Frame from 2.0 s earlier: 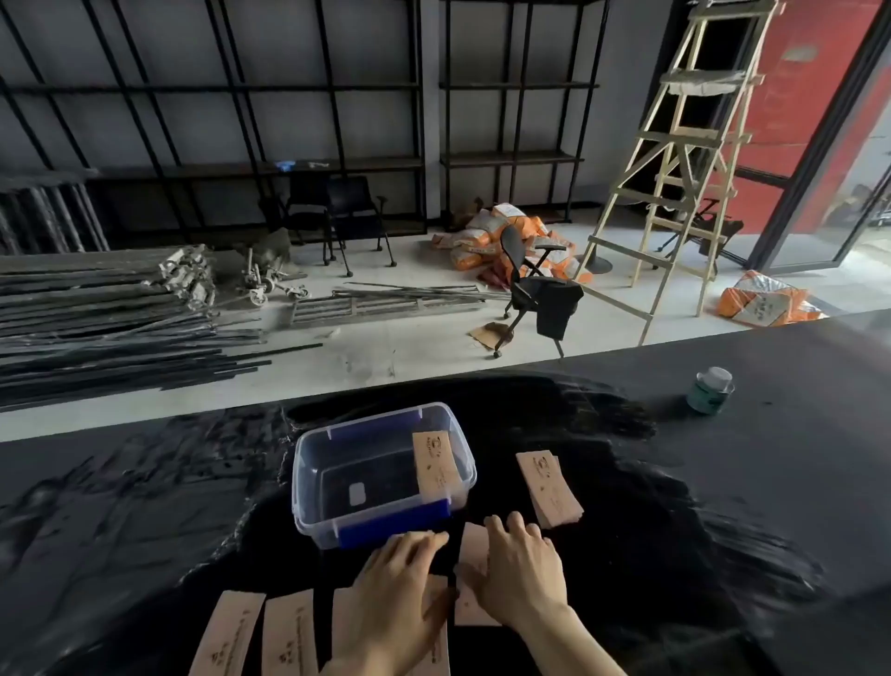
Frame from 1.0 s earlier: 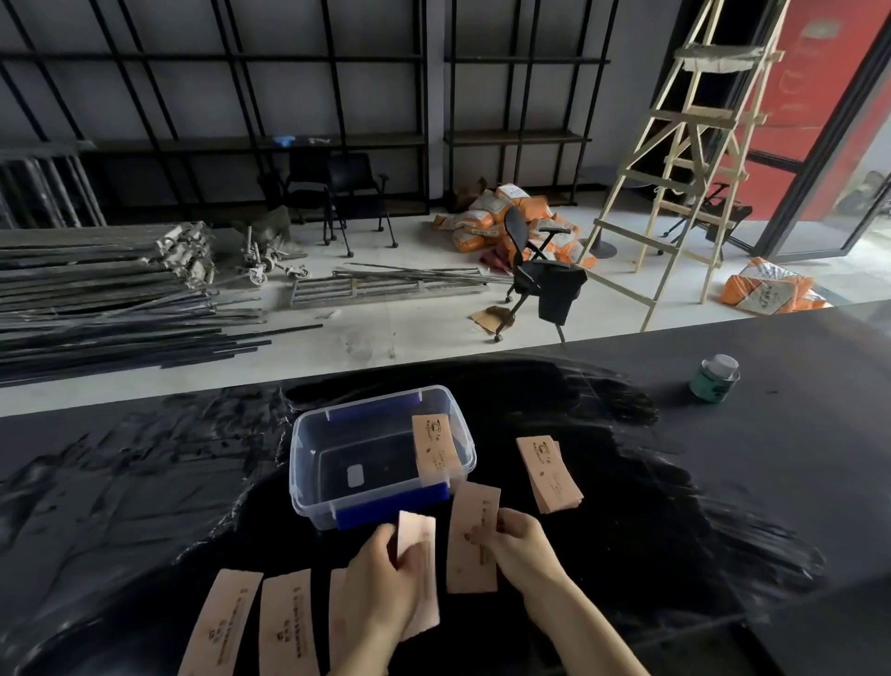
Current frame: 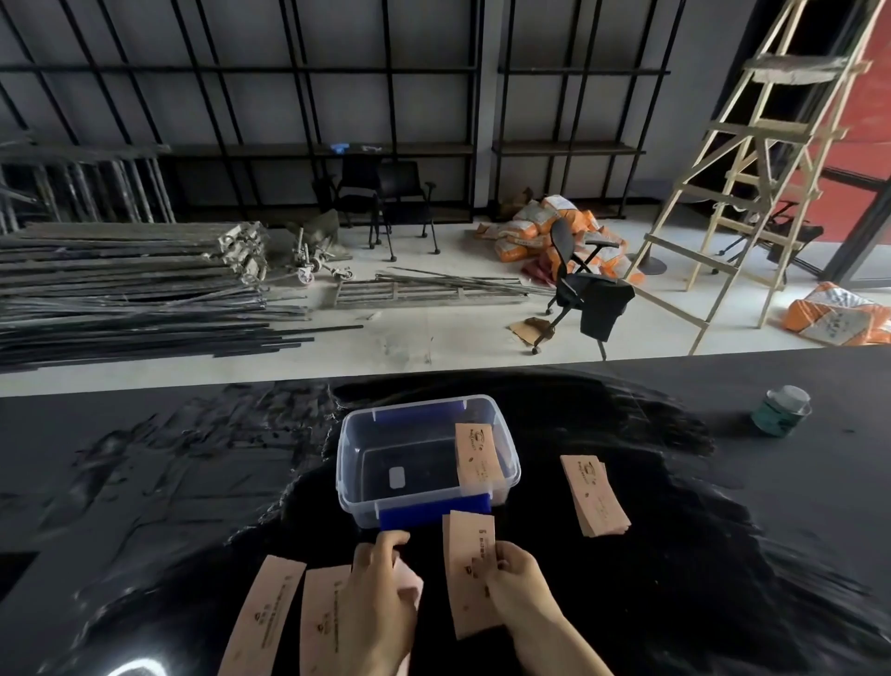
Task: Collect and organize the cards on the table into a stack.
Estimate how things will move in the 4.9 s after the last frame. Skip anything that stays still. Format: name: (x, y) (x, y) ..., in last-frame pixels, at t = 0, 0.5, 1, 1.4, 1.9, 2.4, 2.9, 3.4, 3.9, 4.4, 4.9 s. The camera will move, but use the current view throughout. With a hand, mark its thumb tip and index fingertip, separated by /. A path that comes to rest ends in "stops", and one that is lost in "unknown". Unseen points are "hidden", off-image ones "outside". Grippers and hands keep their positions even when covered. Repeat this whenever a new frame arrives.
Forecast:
tan printed card stack: (472, 571) (427, 575) (414, 581) (396, 586) (379, 587) (379, 589) (370, 581) (523, 560) (596, 484) (593, 489) (583, 509)
tan printed card: (406, 592) (372, 540) hidden hidden hidden hidden hidden hidden hidden hidden hidden
tan printed card: (323, 622) (323, 622) (333, 621) (345, 608) hidden hidden hidden hidden hidden hidden hidden
tan printed card: (263, 616) (263, 616) (263, 616) (263, 616) (263, 616) (293, 576) hidden hidden hidden hidden hidden
left hand: (414, 592)/(411, 537) (397, 521)/(400, 505) (339, 583)/(310, 565) (339, 583)/(321, 544) (328, 567)/(321, 547) (290, 583)/(271, 559) (357, 563)/(349, 556) (531, 556)/(510, 545) (591, 487)/(570, 470) (594, 490)/(556, 475) (588, 522)/(572, 494)
right hand: (480, 560)/(472, 553) (434, 563)/(423, 566) (418, 570)/(408, 576) (408, 577)/(391, 575) (389, 580)/(376, 580) (388, 583)/(381, 575) (382, 578)/(366, 583) (538, 555)/(525, 544) (611, 489)/(606, 468) (608, 476)/(612, 475) (603, 498)/(584, 490)

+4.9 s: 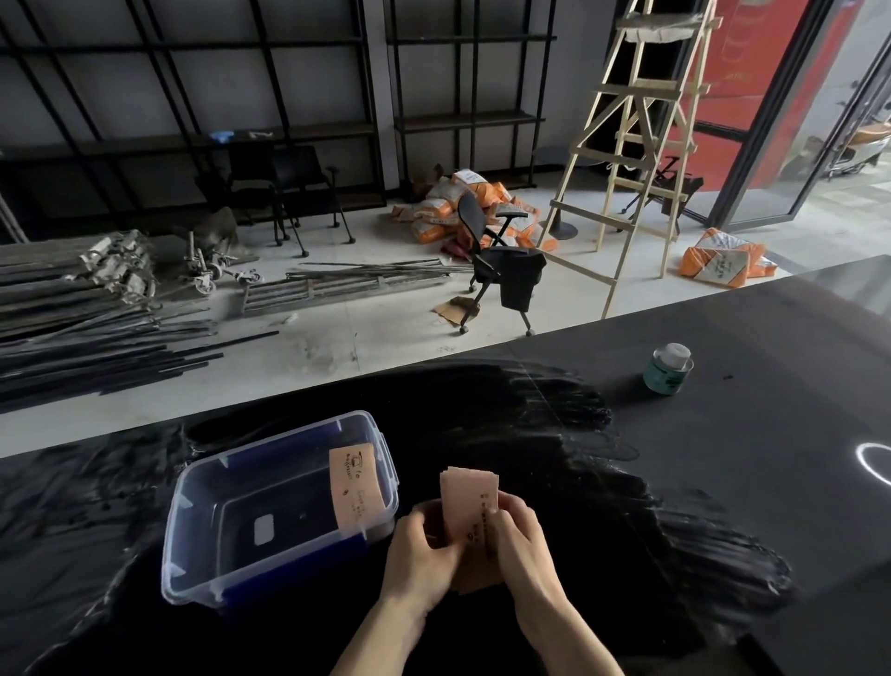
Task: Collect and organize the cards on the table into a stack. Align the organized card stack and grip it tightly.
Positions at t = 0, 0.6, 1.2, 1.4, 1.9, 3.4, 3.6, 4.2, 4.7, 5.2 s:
tan printed card stack: (471, 525) (423, 570) (419, 570) (410, 584) (405, 579) (345, 629) (334, 634) (326, 640) (324, 641) (338, 638)
left hand: (474, 542)/(458, 510) (415, 612)/(410, 562) (380, 544)/(418, 524) (377, 548)/(392, 525) (370, 564)/(418, 559) (290, 594)/(311, 591) (270, 603)/(289, 589) (264, 610)/(282, 598) (266, 608)/(290, 598) (312, 675)/(331, 590)
right hand: (490, 509)/(473, 501) (426, 597)/(411, 556) (455, 535)/(393, 558) (455, 540)/(397, 559) (456, 536)/(388, 571) (382, 569)/(382, 591) (383, 557)/(367, 595) (378, 557)/(358, 598) stops

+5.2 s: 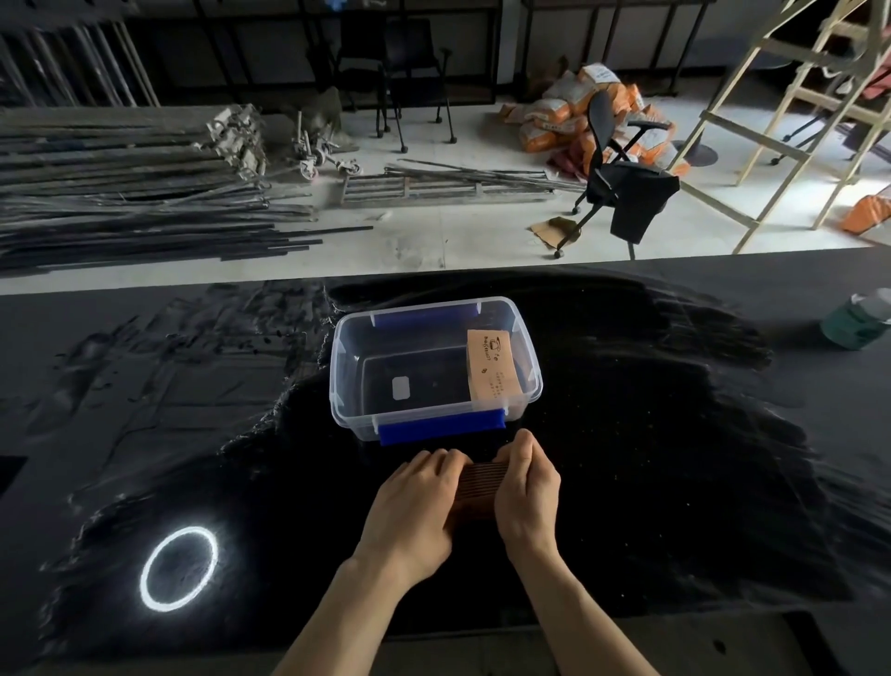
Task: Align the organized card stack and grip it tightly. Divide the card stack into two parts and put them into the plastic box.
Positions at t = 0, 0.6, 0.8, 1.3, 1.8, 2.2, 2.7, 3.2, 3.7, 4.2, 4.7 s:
tan printed card stack: (479, 491) (469, 449) (457, 438) (453, 444) (403, 393) (404, 366) (445, 439) (464, 442) (470, 444) stops
clear plastic box with blue latches: (434, 369) (434, 369) (434, 369) (434, 369) (436, 363) (450, 393) (445, 434) stops
tan card stack with cup logo: (493, 365) (493, 365) (493, 365) (493, 365) (490, 359) (505, 388) (515, 431) (519, 431) (519, 431) (516, 423) (514, 419)
left hand: (453, 513)/(475, 450) (479, 482)/(447, 440) (482, 469)/(450, 436) (450, 451)/(440, 425) (404, 396)/(401, 389) (405, 365)/(402, 364) (450, 447)/(419, 434) (470, 446)/(447, 437) (470, 436)/(439, 442) (447, 446)/(446, 466) (449, 445)/(447, 462)
right hand: (524, 432)/(499, 466) (468, 462)/(471, 432) (465, 452)/(463, 435) (462, 432)/(455, 424) (471, 414)/(460, 376) (467, 439)/(450, 424) (481, 512)/(467, 500) (480, 512)/(465, 500) (480, 504)/(470, 490) (520, 451)/(510, 435) (522, 445)/(522, 414)

